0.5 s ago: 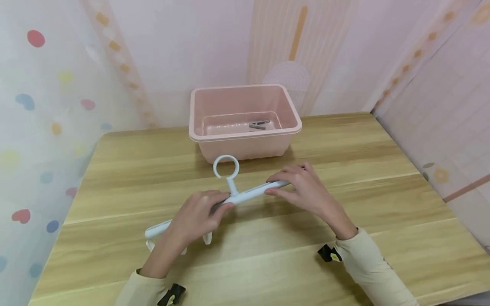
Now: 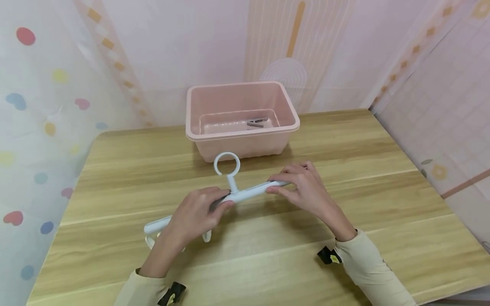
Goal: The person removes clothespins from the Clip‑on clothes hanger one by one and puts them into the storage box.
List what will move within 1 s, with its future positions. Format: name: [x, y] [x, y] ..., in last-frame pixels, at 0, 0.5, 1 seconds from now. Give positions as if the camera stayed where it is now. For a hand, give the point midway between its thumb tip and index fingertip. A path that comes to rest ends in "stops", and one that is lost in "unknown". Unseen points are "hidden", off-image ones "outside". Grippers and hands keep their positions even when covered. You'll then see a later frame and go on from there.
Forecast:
light blue clip hanger: [235, 196] [244, 189] [248, 184]
white clothespin: [149, 242] [154, 217] [166, 213]
white clothespin: [184, 236] [186, 222] [188, 209]
left hand: [222, 200] [206, 184] [156, 178]
right hand: [256, 187] [265, 184] [272, 183]

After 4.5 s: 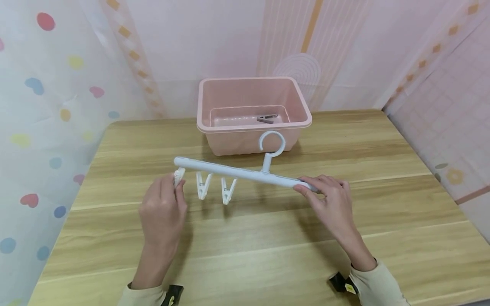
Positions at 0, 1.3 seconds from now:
light blue clip hanger: [263, 177] [272, 172]
white clothespin: [202, 187] [214, 182]
left hand: [167, 179] [179, 184]

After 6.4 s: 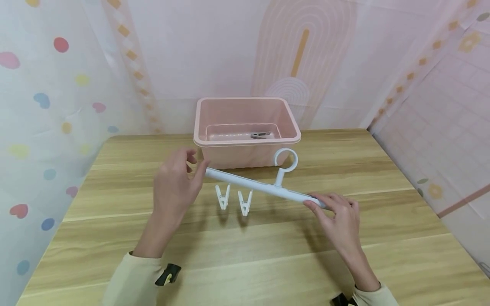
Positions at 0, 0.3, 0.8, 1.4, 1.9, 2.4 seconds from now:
white clothespin: [223, 198] [223, 198] [223, 198] [222, 192] [218, 191] [213, 193]
left hand: [191, 159] [195, 168] [201, 183] [213, 192] [211, 194] [208, 196]

